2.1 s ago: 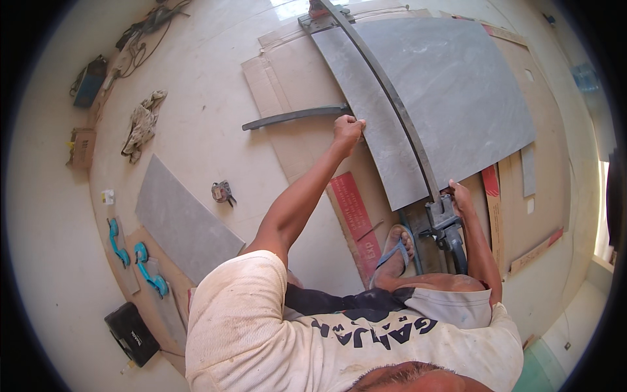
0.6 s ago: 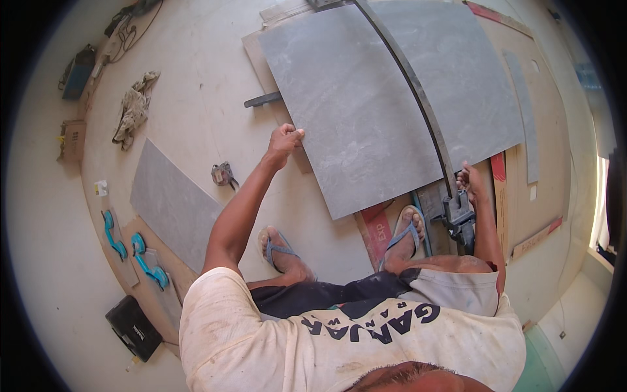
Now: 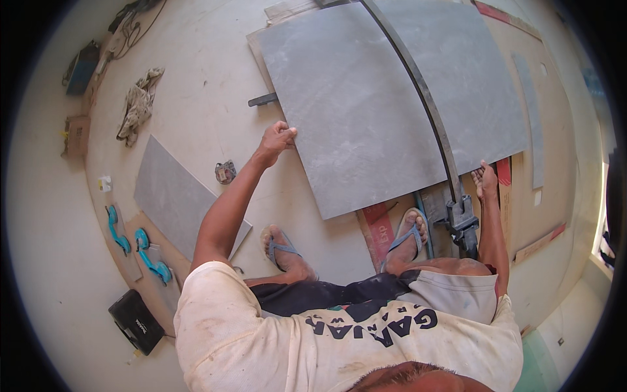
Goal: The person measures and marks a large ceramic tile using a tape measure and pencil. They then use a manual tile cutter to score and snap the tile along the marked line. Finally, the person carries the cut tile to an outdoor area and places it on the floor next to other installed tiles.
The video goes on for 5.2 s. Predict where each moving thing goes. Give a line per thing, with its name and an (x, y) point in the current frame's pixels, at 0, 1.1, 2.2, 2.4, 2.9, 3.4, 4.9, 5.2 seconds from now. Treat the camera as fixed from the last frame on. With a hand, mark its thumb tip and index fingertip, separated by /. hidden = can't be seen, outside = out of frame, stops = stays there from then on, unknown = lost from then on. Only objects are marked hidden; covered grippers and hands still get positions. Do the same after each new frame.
large gray ceramic tile: (390, 96) (378, 100) (378, 99) (378, 99) (379, 97) (382, 96) (404, 62) (404, 62)
tape measure: (225, 172) (225, 172) (220, 174) (221, 167) (247, 147) (251, 150) hidden hidden
left hand: (296, 129)/(290, 131) (274, 137)/(273, 141) (238, 175)/(226, 157) (236, 162)/(228, 153) (254, 121)/(263, 125) (262, 125)/(271, 129) (152, 342)/(154, 327) (95, 302)/(105, 298)
right hand: (482, 160)/(478, 160) (450, 162)/(447, 160) (404, 184)/(402, 181) (457, 134)/(452, 131) (488, 149)/(484, 148) (487, 152)/(483, 150) outside/(497, 352) (487, 282)/(496, 259)

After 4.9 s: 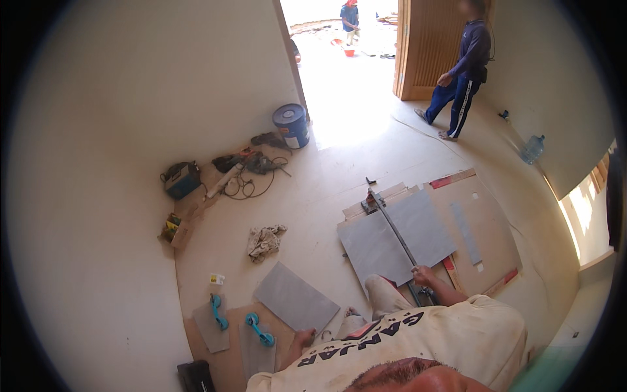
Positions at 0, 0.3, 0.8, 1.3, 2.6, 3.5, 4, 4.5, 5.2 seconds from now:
tape measure: hidden hidden (256, 267) hidden hidden (308, 148) (297, 215) (297, 246) (297, 273)
pencil: hidden hidden hidden hidden (342, 121) (269, 199) (231, 244) (252, 290) (252, 297)
left hand: (315, 334)/(314, 330) (291, 314)/(289, 317) (261, 259)/(261, 265) (246, 251)/(245, 257) (302, 110)/(300, 113) (316, 156)/(313, 159) (303, 224)/(299, 224) (296, 265)/(296, 264) (296, 275)/(297, 272)
right hand: (415, 283)/(413, 275) (412, 273)/(414, 271) (366, 240)/(369, 237) (304, 178)/(308, 177) (339, 125)/(339, 127) (242, 213)/(239, 213) (232, 241)/(229, 239) (251, 287)/(249, 287) (258, 304)/(256, 305)

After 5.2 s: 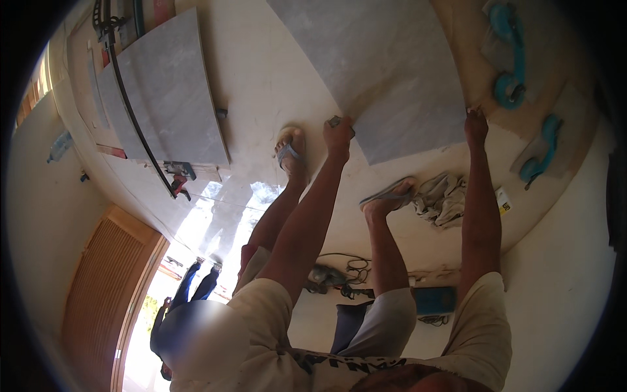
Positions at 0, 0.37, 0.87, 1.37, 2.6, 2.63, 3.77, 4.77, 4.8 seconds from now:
rectangular cut gray tile: (380, 64) (379, 63) (382, 71) outside (141, 389) (140, 386) (168, 346) (184, 344) (185, 343)
tape measure: (339, 124) (333, 122) (324, 138) (284, 271) (200, 383) (199, 383) (195, 352) (193, 335) (193, 335)
pencil: (481, 149) (488, 144) (499, 137) (511, 374) hidden outside (136, 357) (157, 339) (158, 339)
left hand: (349, 118)/(344, 122) (343, 116)/(339, 118) (328, 129)/(326, 117) (289, 272)/(290, 252) (203, 387)/(192, 378) (202, 387)/(191, 377) (191, 353)/(191, 348) (192, 336)/(193, 333) (192, 336)/(193, 332)
right hand: (474, 108)/(478, 108) (469, 110)/(469, 113) (495, 136)/(490, 140) (500, 387)/(510, 362) outside outside (137, 359)/(137, 357) (158, 340)/(157, 339) (158, 340)/(158, 338)

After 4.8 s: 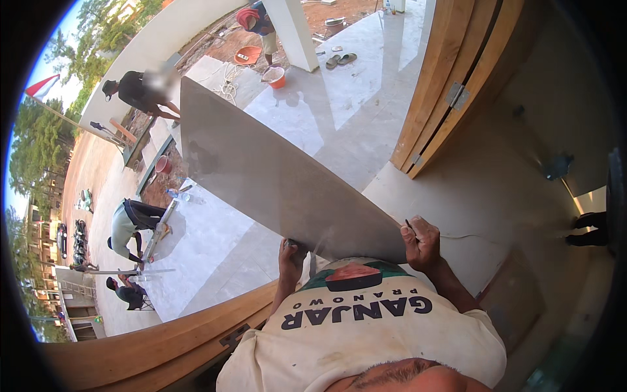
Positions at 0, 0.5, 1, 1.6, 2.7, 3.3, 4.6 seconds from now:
rectangular cut gray tile: (276, 181) (272, 81) (302, 25) outside outside outside outside
tape measure: (293, 244) (280, 134) (297, 62) (330, 21) outside outside outside
pencil: (409, 224) (353, 87) (358, 37) (378, 4) hidden hidden hidden
left hand: (295, 244)/(295, 230) (279, 132)/(280, 126) (297, 62)/(299, 60) (331, 20)/(333, 20) outside outside outside
right hand: (406, 221)/(408, 227) (351, 86)/(355, 91) (355, 35)/(358, 41) (376, 2)/(378, 6) outside outside outside

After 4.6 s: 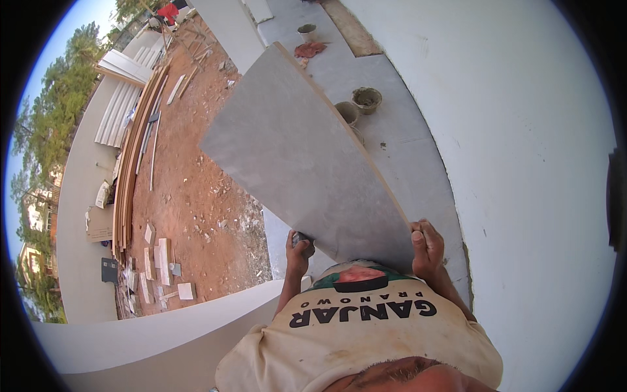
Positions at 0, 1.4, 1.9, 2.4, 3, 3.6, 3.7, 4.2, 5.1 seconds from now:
rectangular cut gray tile: (309, 162) (287, 19) outside outside outside outside (328, 3) (333, 23) (336, 23)
tape measure: (301, 239) (256, 54) (263, 19) outside outside outside outside (317, 11) (303, 15)
left hand: (306, 242)/(302, 228) (260, 53)/(261, 52) (265, 18)/(266, 17) outside outside outside outside (318, 12)/(319, 11) (306, 16)/(304, 14)
right hand: (416, 228)/(414, 232) (311, 29)/(310, 34) (308, 1)/(308, 6) outside/(309, 1) (320, 1)/(319, 3) (319, 9)/(317, 11) (320, 14)/(318, 16) (329, 35)/(327, 37) (362, 25)/(365, 29)

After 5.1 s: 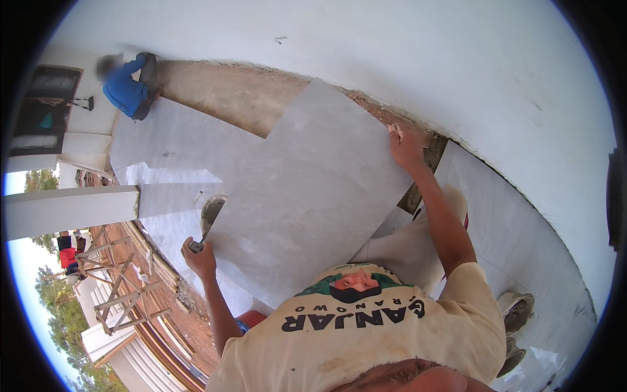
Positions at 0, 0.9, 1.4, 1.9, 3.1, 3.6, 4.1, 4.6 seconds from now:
rectangular cut gray tile: (309, 191) (351, 186) (374, 135) (363, 156) (366, 150) (367, 150) (371, 152) (373, 153)
tape measure: (196, 247) (199, 229) (179, 81) (282, 110) (313, 116) stops
left hand: (204, 243)/(190, 238) (208, 226)/(205, 218) (193, 83)/(193, 78) (289, 113)/(288, 109) (320, 114)/(315, 114) stops
right hand: (391, 128)/(395, 125) (475, 169)/(471, 179) (521, 173)/(508, 177) (458, 213)/(453, 215) (438, 199)/(435, 204) (435, 199)/(434, 204) stops

